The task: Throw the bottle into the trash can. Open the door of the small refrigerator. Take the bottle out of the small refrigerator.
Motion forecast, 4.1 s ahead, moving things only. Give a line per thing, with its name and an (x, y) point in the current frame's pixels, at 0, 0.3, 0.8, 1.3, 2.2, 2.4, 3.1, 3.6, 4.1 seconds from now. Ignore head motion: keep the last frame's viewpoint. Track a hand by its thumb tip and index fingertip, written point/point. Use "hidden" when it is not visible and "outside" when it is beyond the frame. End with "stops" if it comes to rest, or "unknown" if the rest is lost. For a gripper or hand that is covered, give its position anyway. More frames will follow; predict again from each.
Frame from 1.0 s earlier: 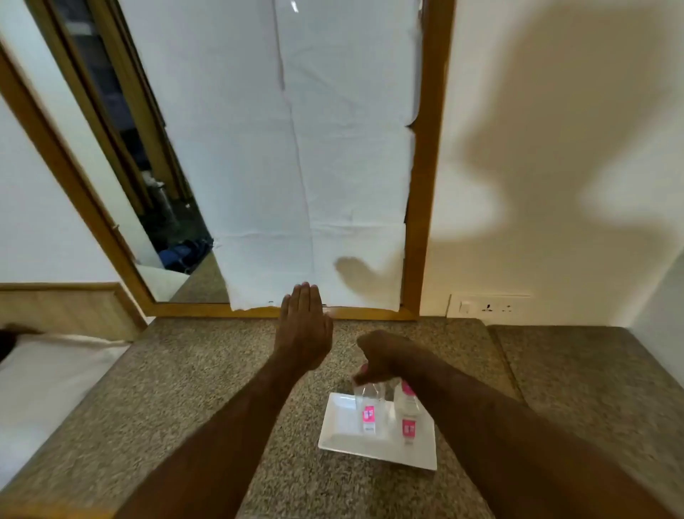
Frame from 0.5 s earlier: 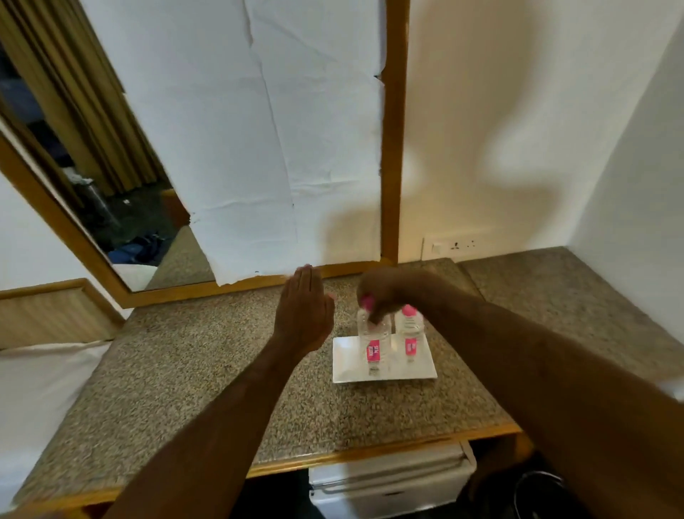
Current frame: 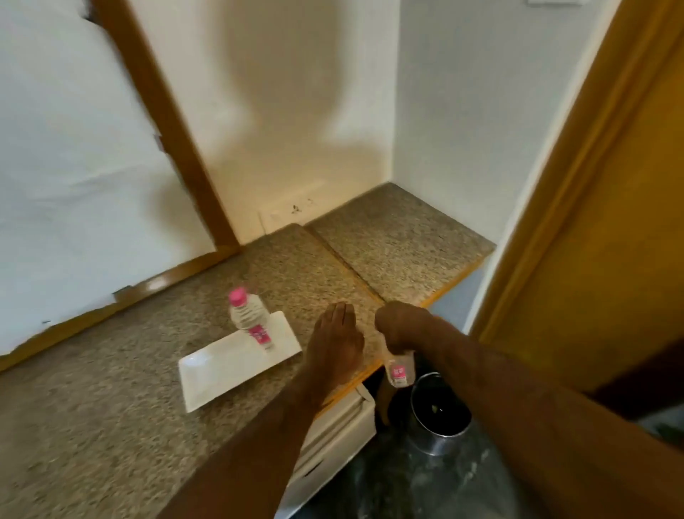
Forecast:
clear plastic bottle with pink cap: (399, 365) (428, 383) (429, 409) hidden hidden hidden hidden hidden hidden
white mini refrigerator door: (332, 450) (332, 450) (332, 450) (332, 450) (316, 474) (336, 467) (416, 489) (444, 451) (449, 453)
left hand: (356, 334)/(347, 312) (382, 320)/(369, 304) (382, 316)/(369, 297) (305, 461)/(309, 433) (292, 509)/(283, 491) outside (387, 503)/(386, 498) (391, 466)/(394, 453) (392, 458)/(399, 444)
right hand: (395, 347)/(394, 339) (432, 380)/(432, 373) (434, 409)/(436, 403) (336, 457)/(336, 446) (308, 479)/(314, 470) (325, 497)/(329, 488) (439, 517)/(433, 495) (450, 480)/(463, 455) (403, 475)/(417, 457)

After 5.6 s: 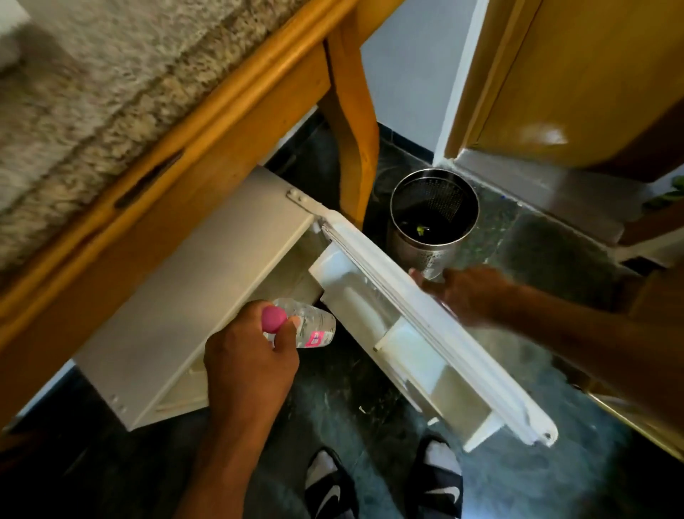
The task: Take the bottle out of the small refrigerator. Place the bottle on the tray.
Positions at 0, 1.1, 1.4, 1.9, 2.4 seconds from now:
white mini refrigerator door: (422, 334) (245, 327) hidden hidden hidden
clear plastic bottle with pink cap: (301, 324) (247, 322) (142, 260) outside outside
clear plastic bottle with pink cap: (436, 289) (343, 307) (285, 235) outside (96, 137)
left hand: (294, 320)/(274, 309) (161, 334)/(143, 325) unknown
right hand: (439, 300)/(406, 268) (298, 319)/(283, 296) unknown

